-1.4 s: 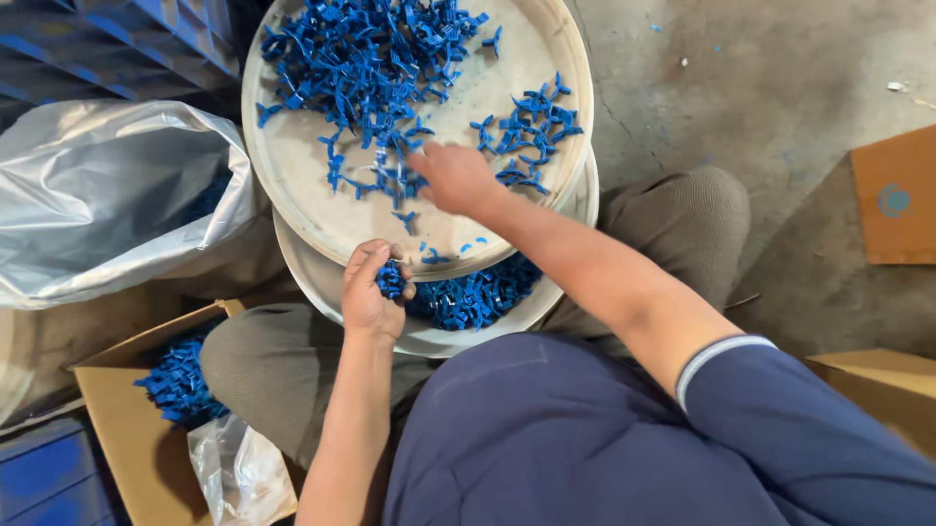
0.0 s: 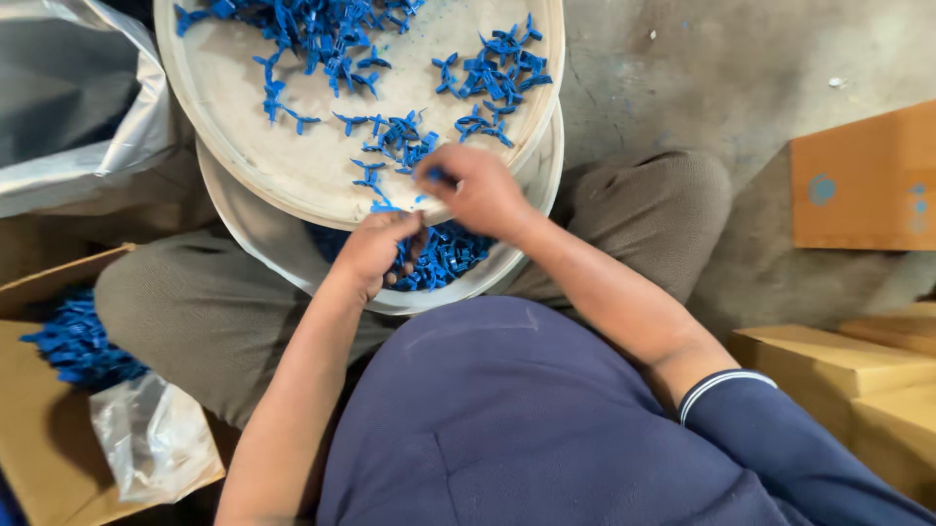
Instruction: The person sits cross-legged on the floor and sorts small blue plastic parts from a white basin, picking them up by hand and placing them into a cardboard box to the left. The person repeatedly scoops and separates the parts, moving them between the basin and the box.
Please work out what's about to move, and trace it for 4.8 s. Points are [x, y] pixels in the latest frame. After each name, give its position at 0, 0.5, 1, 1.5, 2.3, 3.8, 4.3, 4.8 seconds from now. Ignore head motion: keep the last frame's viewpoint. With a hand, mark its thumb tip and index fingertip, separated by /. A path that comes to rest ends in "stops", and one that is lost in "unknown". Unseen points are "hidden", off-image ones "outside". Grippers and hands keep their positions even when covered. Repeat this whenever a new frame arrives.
handful of blue plastic clips: [402, 257] [368, 220] [391, 210] [427, 229] [367, 214] [356, 197] [423, 224] [363, 208]
left hand: [417, 213]/[421, 239] [360, 186]/[369, 194] [422, 199]/[427, 208] [436, 231]/[421, 234] [358, 178]/[358, 165] [383, 181]/[390, 184] [440, 225]/[429, 228] [361, 188]/[353, 171]
right hand: [426, 182]/[427, 171] [448, 186]/[444, 173] [434, 221]/[433, 212] [433, 227]/[426, 210] [493, 118]/[493, 123] [396, 194]/[407, 184] [431, 206]/[430, 206] [469, 157]/[481, 155]

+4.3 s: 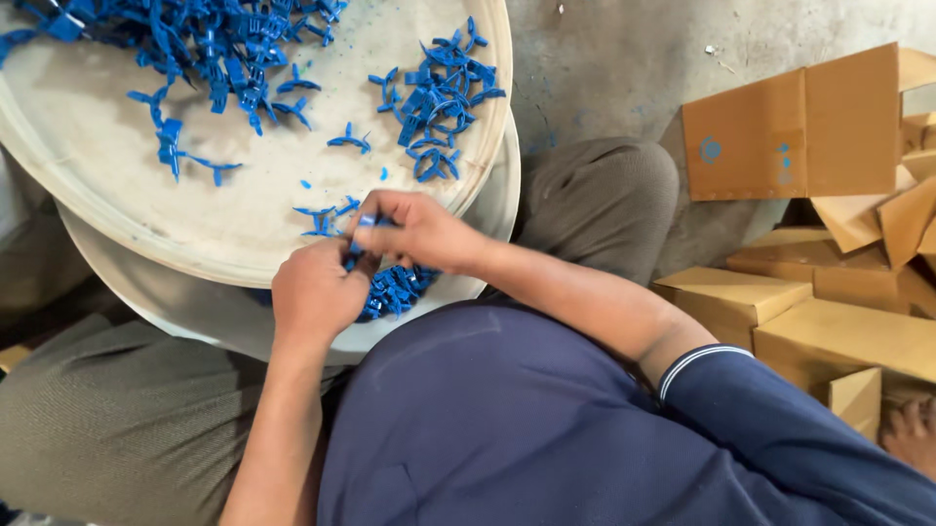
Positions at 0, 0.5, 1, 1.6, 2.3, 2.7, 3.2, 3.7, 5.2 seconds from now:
handful of blue plastic clips: [352, 254] [278, 253] [303, 262] [299, 264] [305, 266] [333, 270] [312, 264] [117, 252] [154, 231]
left hand: [374, 254]/[360, 257] [271, 230]/[257, 210] [303, 221]/[291, 220] [288, 227]/[286, 224] [297, 226]/[297, 224] [326, 227]/[331, 218] [290, 220]/[296, 227] [64, 209]/[35, 214] [104, 178]/[99, 170]
right hand: [362, 236]/[358, 234] [397, 174]/[409, 169] [377, 218]/[375, 200] [449, 93]/[458, 94] [458, 90]/[472, 91] [401, 181]/[406, 178] [378, 199]/[384, 183] [398, 180]/[393, 159] [327, 257]/[327, 232]

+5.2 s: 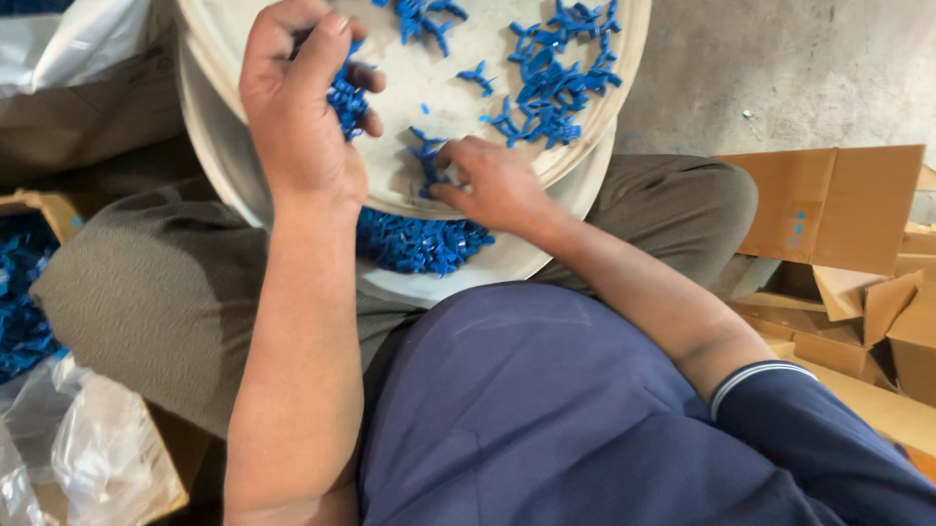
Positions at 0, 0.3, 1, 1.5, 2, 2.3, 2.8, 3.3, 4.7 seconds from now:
handful of blue plastic clips: [345, 102] [338, 116] [368, 113] [203, 77] [244, 88] [302, 93] [410, 141] [364, 106] [350, 100]
left hand: [331, 31]/[323, 23] [325, 45]/[314, 32] [313, 44]/[361, 59] [54, 45]/[142, 13] [198, 15]/[183, 9] [266, 14]/[268, 17] [439, 94]/[435, 110] [375, 49]/[369, 56] [283, 27]/[336, 43]
right hand: [437, 193]/[443, 169] [441, 197]/[440, 173] [425, 95]/[413, 56] [484, 155]/[486, 135] [386, 156]/[375, 114] [444, 137]/[439, 98] [446, 110]/[431, 72] [456, 146]/[443, 139] [442, 41]/outside

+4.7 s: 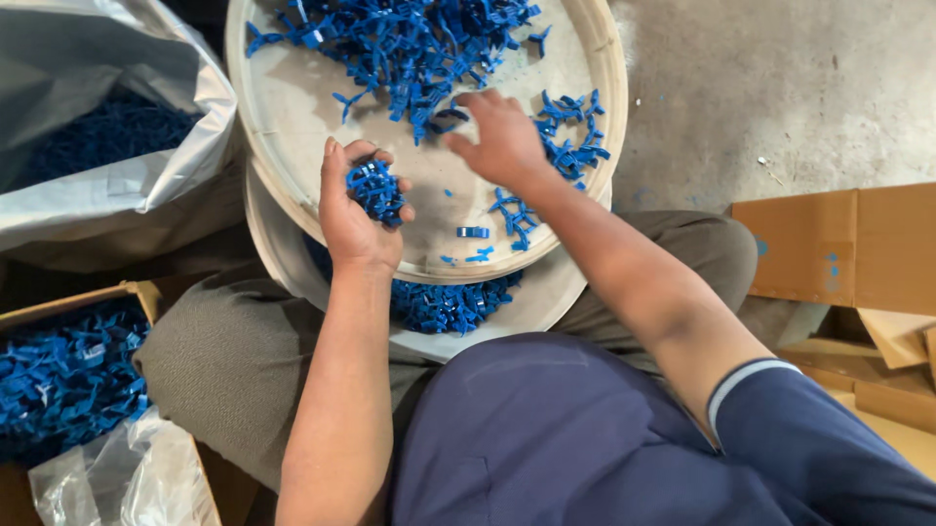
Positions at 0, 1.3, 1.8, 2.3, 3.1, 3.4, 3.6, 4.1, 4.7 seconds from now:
small handful of blue plastic clips: hidden hidden hidden hidden hidden hidden hidden [383, 193] [407, 188]
left hand: [324, 148]/[363, 151] [420, 149]/[394, 93] [448, 155]/[448, 126] [431, 155]/[418, 135] [413, 183]/[419, 187] [458, 211]/[457, 210] [466, 226]/[462, 221] [370, 167]/[372, 158] [441, 166]/[440, 170]
right hand: [446, 135]/[455, 103] [612, 160]/[618, 149] [619, 163]/[627, 146] [543, 204]/[541, 175] [444, 237]/[440, 217] [496, 188]/[482, 180] [464, 226]/[468, 213] [443, 164]/[456, 145] [448, 198]/[455, 186]

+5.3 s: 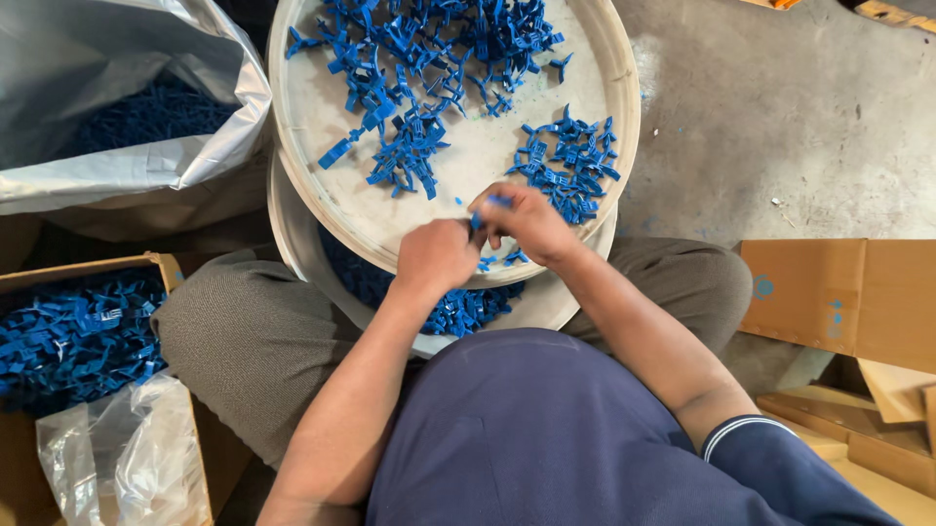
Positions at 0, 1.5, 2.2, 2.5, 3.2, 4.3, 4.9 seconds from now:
small handful of blue plastic clips: [474, 226] [463, 220] [454, 237] [390, 187] [430, 213] [443, 245] [449, 225]
left hand: [485, 236]/[466, 248] [475, 233]/[459, 241] [462, 195]/[468, 219] [412, 169]/[404, 156] [434, 174]/[438, 195] [472, 216]/[462, 234] [470, 207]/[462, 226]
right hand: [486, 203]/[481, 206] [494, 214]/[487, 197] [506, 202]/[517, 196] [449, 206]/[475, 164] [457, 202]/[460, 164] [494, 166]/[492, 148] [472, 191]/[489, 186]

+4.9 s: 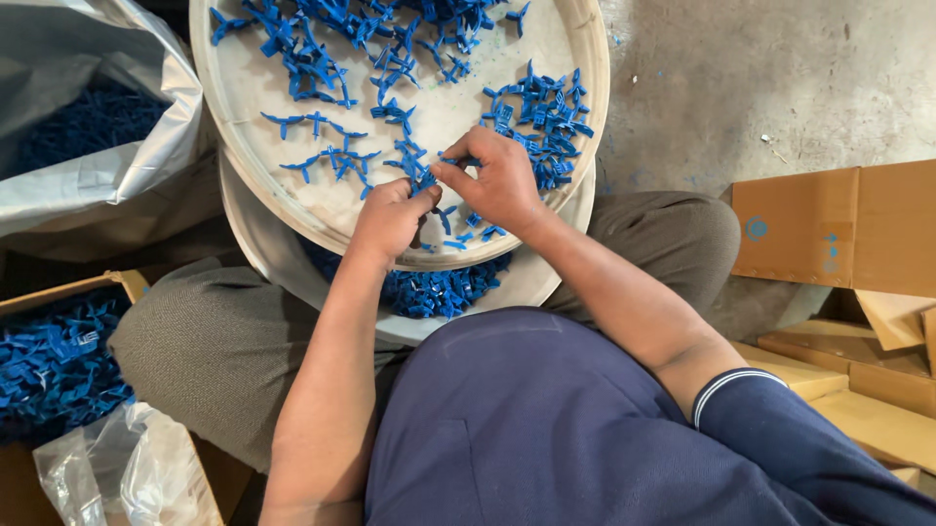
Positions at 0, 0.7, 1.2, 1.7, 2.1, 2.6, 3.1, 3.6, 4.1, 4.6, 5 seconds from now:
small handful of blue plastic clips: [420, 209] [417, 204] [412, 190] [398, 192] [385, 195] [369, 198] [361, 206] [363, 204] [452, 221] [426, 222] [368, 199]
left hand: [439, 188]/[434, 208] [438, 183]/[436, 204] [411, 160]/[418, 184] [411, 202]/[400, 210] [409, 204]/[402, 183] [340, 149]/[363, 164] [351, 151]/[350, 163] [357, 152]/[354, 161] [474, 209]/[473, 218] [428, 178]/[440, 179] [352, 151]/[356, 161]
right hand: [437, 171]/[454, 163] [424, 161]/[433, 147] [436, 178]/[458, 143] [466, 209]/[483, 197] [477, 213]/[489, 197] [493, 177]/[504, 166] [534, 144]/[534, 124] [520, 216]/[510, 203] [489, 216]/[478, 193] [474, 183]/[471, 166] [410, 199]/[412, 178]

